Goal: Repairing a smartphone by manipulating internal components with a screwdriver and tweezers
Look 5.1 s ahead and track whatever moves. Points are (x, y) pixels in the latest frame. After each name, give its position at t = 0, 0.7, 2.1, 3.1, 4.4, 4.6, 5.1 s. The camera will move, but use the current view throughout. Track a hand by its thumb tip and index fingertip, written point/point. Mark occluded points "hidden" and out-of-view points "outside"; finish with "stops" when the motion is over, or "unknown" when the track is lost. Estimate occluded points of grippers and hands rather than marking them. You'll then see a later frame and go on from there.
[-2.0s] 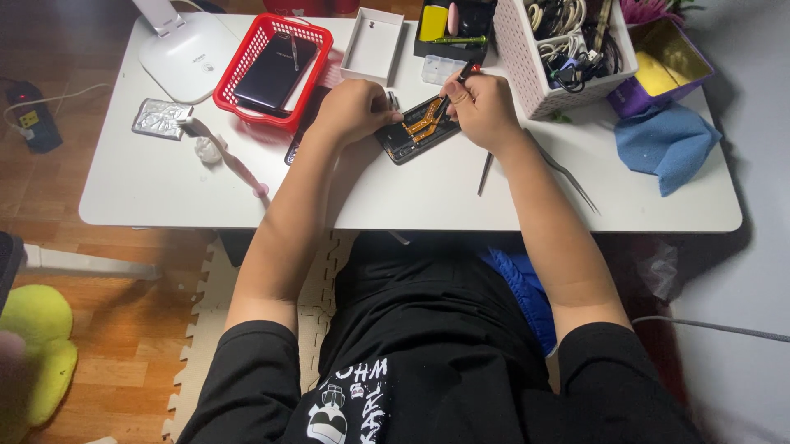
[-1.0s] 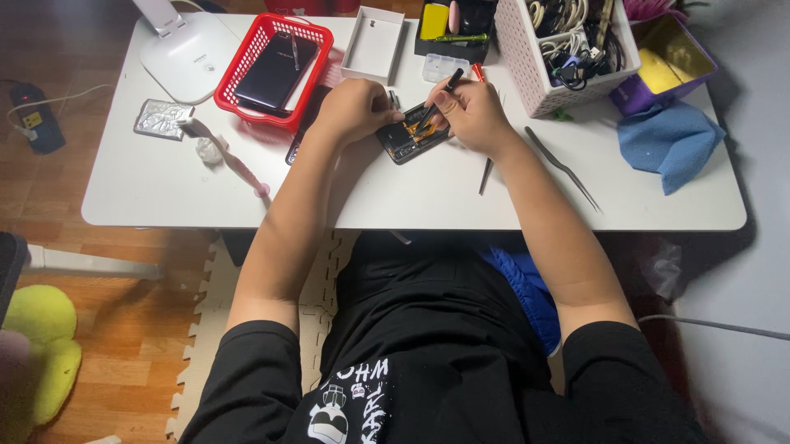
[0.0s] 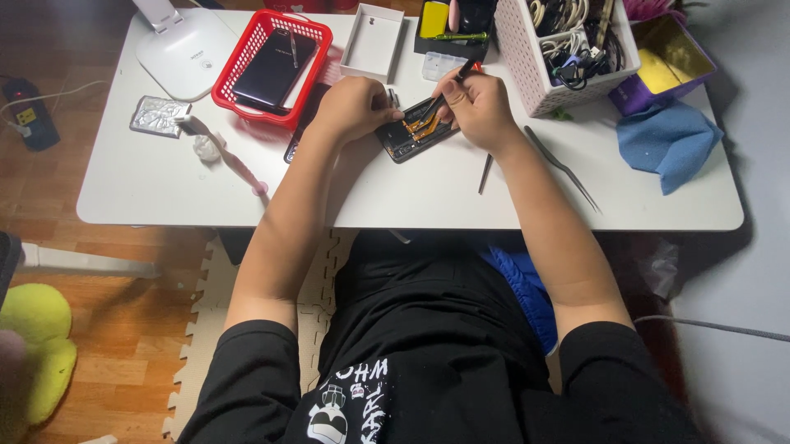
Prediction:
black pen-shaped pry tool: (446, 94) (442, 99) (467, 79) (471, 81) (467, 78) stops
right hand: (443, 79)/(437, 95) (432, 93)/(432, 108) (462, 67)/(459, 81) (462, 70)/(481, 96) (458, 73)/(465, 96) (456, 71)/(457, 91) (457, 70)/(456, 88)

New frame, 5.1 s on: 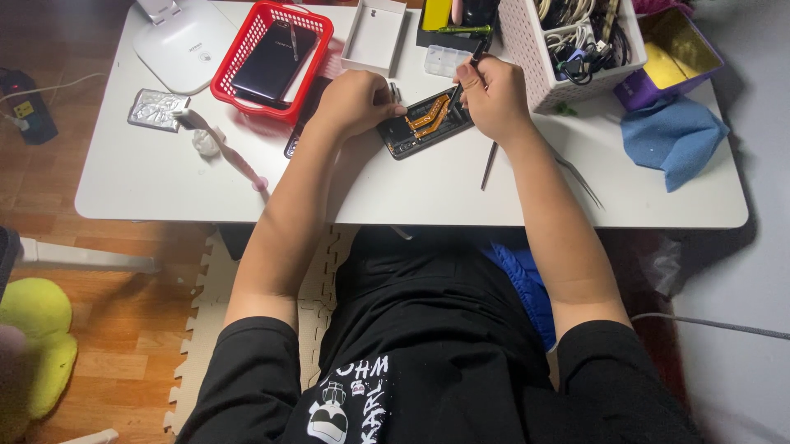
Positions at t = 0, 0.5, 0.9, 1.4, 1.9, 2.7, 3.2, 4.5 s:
black pen-shaped pry tool: (467, 74) (463, 78) (460, 79) (460, 83) (463, 72) (456, 81) (458, 86) (453, 87)
right hand: (459, 63)/(458, 81) (456, 67)/(455, 85) (452, 70)/(452, 89) (440, 82)/(458, 91) (455, 72)/(476, 12) (449, 70)/(439, 43) (446, 67)/(449, 49) (453, 66)/(444, 49)

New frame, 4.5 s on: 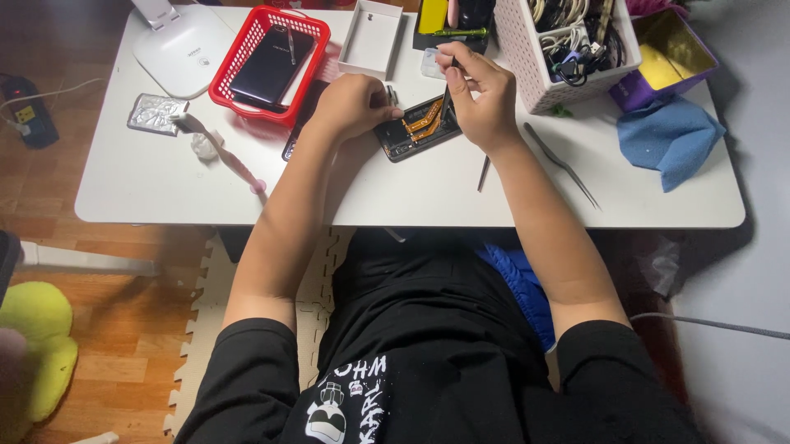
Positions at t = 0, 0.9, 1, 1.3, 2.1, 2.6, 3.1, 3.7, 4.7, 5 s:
black pen-shaped pry tool: (449, 89) (452, 83) (455, 80) (459, 77) (472, 70) (473, 69) (475, 70) (479, 69) (482, 66) (495, 60)
left hand: (399, 116)/(376, 112) (400, 116)/(377, 112) (399, 116)/(376, 112) (412, 107)/(411, 107) (431, 115)/(425, 116) (433, 112)/(422, 119) (434, 111)/(421, 121) (436, 111)/(421, 121) (437, 113)/(430, 109) (425, 114)/(422, 111)
right hand: (449, 68)/(440, 52) (447, 68)/(455, 44) (452, 63)/(461, 39) (469, 54)/(481, 31) (488, 48)/(502, 33) (493, 47)/(505, 30) (496, 45)/(508, 30) (500, 44)/(511, 28) (502, 44)/(514, 29) (513, 39)/(527, 21)

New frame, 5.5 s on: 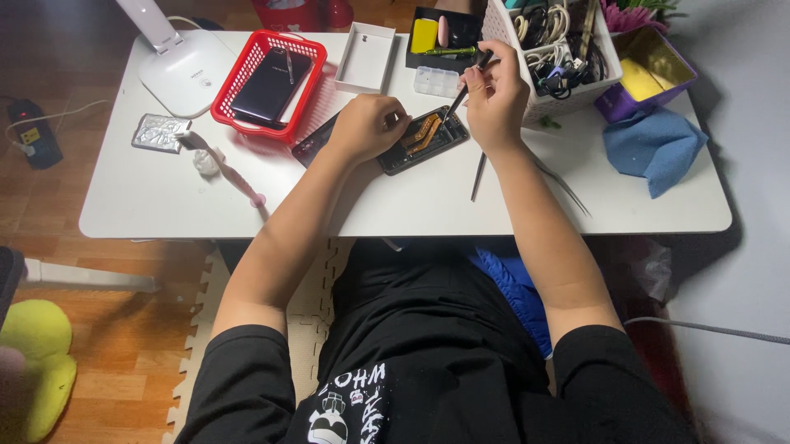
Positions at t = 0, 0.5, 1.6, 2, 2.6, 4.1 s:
black pen-shaped pry tool: (468, 86) (465, 88) (467, 89) (464, 94) (456, 94) (437, 108)
right hand: (470, 64)/(479, 47) (467, 65)/(472, 51) (464, 69)/(471, 54) (459, 72)/(467, 55) (448, 80)/(458, 64) (435, 87)/(447, 73)

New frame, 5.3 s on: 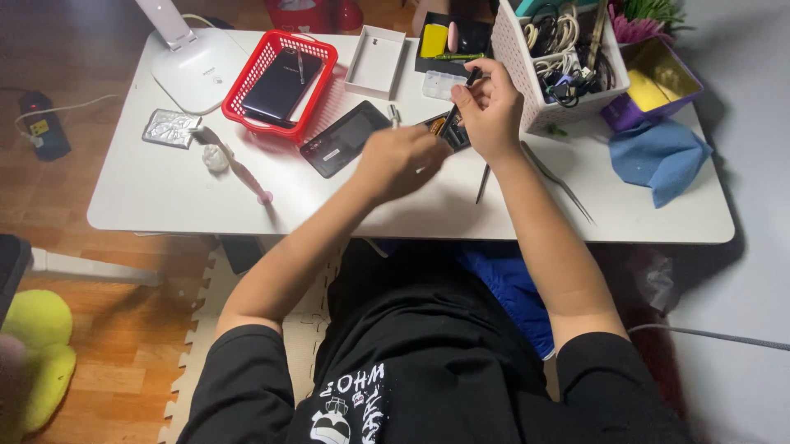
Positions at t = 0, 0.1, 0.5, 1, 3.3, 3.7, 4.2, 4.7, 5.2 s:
black pen-shaped pry tool: (460, 100) (463, 99) (464, 103) (464, 101) (464, 102) (455, 108) (450, 111) stops
left hand: (440, 153)/(444, 152) (459, 233)/(447, 236) (284, 257)/(250, 236) (281, 262)/(257, 243) (354, 243)/(339, 261) (438, 220)/(421, 204) (421, 191)/(390, 145) (410, 188)/(390, 149) (411, 188)/(395, 153)

